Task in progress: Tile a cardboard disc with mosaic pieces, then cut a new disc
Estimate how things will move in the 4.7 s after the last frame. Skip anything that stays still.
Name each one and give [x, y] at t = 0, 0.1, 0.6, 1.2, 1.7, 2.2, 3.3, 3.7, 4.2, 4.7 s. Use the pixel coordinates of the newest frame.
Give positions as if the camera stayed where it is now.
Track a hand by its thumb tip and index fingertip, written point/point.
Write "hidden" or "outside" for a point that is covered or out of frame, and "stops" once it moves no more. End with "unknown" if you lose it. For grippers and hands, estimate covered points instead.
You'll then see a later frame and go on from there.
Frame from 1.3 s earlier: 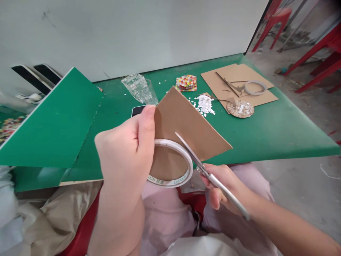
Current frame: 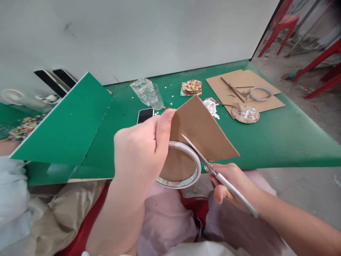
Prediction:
silver scissors: [212, 170] [212, 170] [212, 172] [241, 137] [230, 140] [229, 140] [235, 140] [206, 139] [208, 140] [209, 139]
small brown cardboard piece: [194, 139] [195, 139] [194, 140] [194, 146] [196, 158] [196, 160] [194, 154] [197, 156] stops
thin white tape roll: [176, 164] [176, 165] [176, 158] [179, 157] [183, 163] [185, 164] [185, 156] [193, 158] stops
left hand: [166, 117]/[160, 146] [167, 117]/[161, 146] [176, 115]/[169, 137] [198, 121]/[179, 131] [203, 133]/[188, 139] [204, 129]/[188, 145] [182, 152]/[173, 141] [188, 154]/[181, 142] [188, 154]/[182, 143] [186, 153]/[189, 147]
right hand: [216, 196]/[219, 189] [215, 195]/[219, 188] [234, 193]/[217, 194] [217, 153]/[218, 139] [205, 158]/[201, 145] [207, 155]/[202, 144] [212, 151]/[215, 146] [201, 148]/[205, 147] stops

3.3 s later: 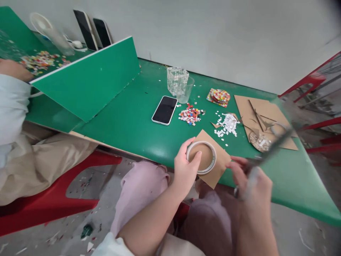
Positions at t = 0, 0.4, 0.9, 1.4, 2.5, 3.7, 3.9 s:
silver scissors: [258, 162] [223, 150] [225, 151] [227, 151] [214, 138] [205, 142] [203, 142]
small brown cardboard piece: [209, 159] [210, 162] [211, 162] [211, 161] [211, 160] [202, 164] [199, 163]
thin white tape roll: [201, 157] [204, 162] [206, 162] [206, 161] [205, 152] [196, 155] [194, 156]
left hand: [200, 152]/[194, 138] [205, 156]/[200, 143] [205, 156]/[201, 143] [205, 154]/[208, 150] [200, 139]/[205, 140] [191, 142]/[193, 144] [187, 157]/[187, 142]
right hand: [230, 163]/[232, 160] [215, 156]/[218, 156] [216, 155]/[219, 155] [216, 155]/[219, 158] [218, 151]/[223, 152] [211, 155]/[214, 156] [210, 155]/[213, 156]

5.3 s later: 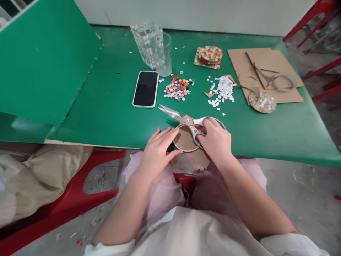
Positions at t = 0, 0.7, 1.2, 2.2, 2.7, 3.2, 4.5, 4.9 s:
silver scissors: [190, 122] [193, 116] [208, 113] [226, 108] [216, 107] [215, 110] [205, 107] [203, 104]
small brown cardboard piece: [195, 143] [196, 142] [197, 141] [196, 138] [197, 138] [200, 141] [198, 140] [197, 135]
thin white tape roll: [187, 137] [188, 137] [189, 137] [193, 133] [192, 131] [193, 130] [190, 134] [187, 133]
left hand: [181, 151]/[180, 129] [182, 151]/[179, 138] [178, 144]/[168, 123] [179, 142]/[174, 128] [180, 134]/[167, 116] [183, 132]/[178, 119] [189, 116]/[189, 125] [188, 116]/[186, 123]
right hand: [201, 131]/[201, 129] [197, 125]/[200, 125] [199, 126]/[205, 122] [208, 124]/[215, 122] [204, 122]/[208, 119] [204, 122]/[207, 117] [199, 124]/[207, 123] [198, 125]/[205, 120]

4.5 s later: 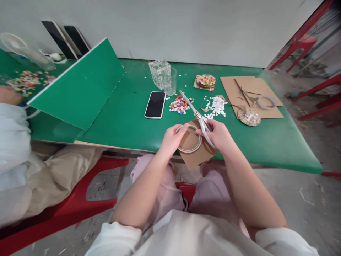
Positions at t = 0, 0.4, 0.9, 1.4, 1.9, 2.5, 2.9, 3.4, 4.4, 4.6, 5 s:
silver scissors: [200, 119] [198, 116] [210, 118] [203, 118] [246, 115] [185, 160] [188, 158] [214, 164] [212, 168] [196, 161] [196, 161]
small brown cardboard piece: [195, 144] [193, 139] [193, 138] [193, 139] [181, 125] [177, 117] [177, 117] [181, 116] [181, 110] [184, 113] [183, 114]
thin white tape roll: [189, 139] [186, 138] [186, 137] [186, 137] [170, 124] [165, 118] [165, 119] [168, 112] [167, 109] [170, 113] [169, 114]
left hand: [188, 124]/[188, 132] [187, 124]/[186, 130] [186, 124]/[186, 128] [190, 124]/[188, 126] [166, 108]/[165, 117] [154, 102]/[158, 112] [153, 104]/[158, 112] [168, 88]/[164, 101] [158, 89]/[160, 104] [162, 94]/[164, 104] [160, 96]/[163, 107]
right hand: [196, 131]/[202, 131] [194, 132]/[200, 129] [198, 133]/[205, 128] [196, 132]/[203, 128] [218, 126]/[220, 126] [180, 174]/[180, 171] [183, 171]/[183, 167] [217, 185]/[208, 172] [224, 192]/[199, 180] [202, 177]/[187, 173] [199, 176]/[188, 173]

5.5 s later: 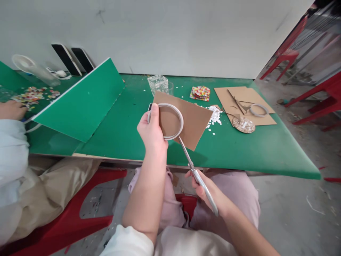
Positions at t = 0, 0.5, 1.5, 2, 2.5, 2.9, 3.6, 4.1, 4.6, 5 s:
silver scissors: [192, 169] [192, 168] [190, 160] [191, 158] [191, 160] [194, 152] [197, 155] [197, 152] [200, 154] [201, 153]
small brown cardboard piece: [182, 120] [184, 119] [183, 120] [185, 118] [184, 122] [186, 121] [189, 122] [190, 122] [194, 122] [195, 122]
thin white tape roll: [166, 122] [167, 122] [167, 124] [167, 122] [168, 128] [170, 126] [171, 128] [172, 129] stops
left hand: [155, 105]/[160, 114] [148, 105]/[158, 114] [150, 109]/[158, 118] [146, 107]/[156, 115] [151, 114]/[158, 120] [154, 112]/[160, 119] [153, 113]/[161, 123] [155, 113]/[164, 123] stops
right hand: [197, 186]/[187, 179] [197, 193]/[185, 178] [181, 176]/[181, 171] [180, 172]/[186, 173] [187, 178]/[183, 173] [195, 172]/[186, 165] [189, 170]/[190, 168] [195, 177]/[181, 161] [189, 175]/[195, 169] [189, 168]/[197, 168]

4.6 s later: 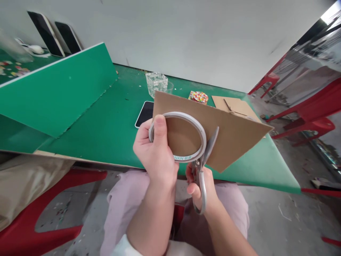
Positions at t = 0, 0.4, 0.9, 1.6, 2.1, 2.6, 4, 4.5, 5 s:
small brown cardboard piece: [204, 131] [204, 131] [202, 131] [201, 131] [195, 130] [201, 134] [196, 134] [194, 132] [194, 133]
left hand: [157, 116]/[166, 128] [159, 115]/[165, 127] [160, 116]/[166, 128] [161, 115]/[164, 125] [158, 117]/[161, 128] [161, 118]/[164, 126] [171, 116]/[170, 127] [175, 114]/[173, 125] [176, 115]/[172, 125]
right hand: [190, 193]/[192, 182] [189, 183]/[194, 181] [191, 177]/[193, 179] [191, 179]/[193, 179] [204, 203]/[178, 173] [203, 203]/[193, 182] unknown

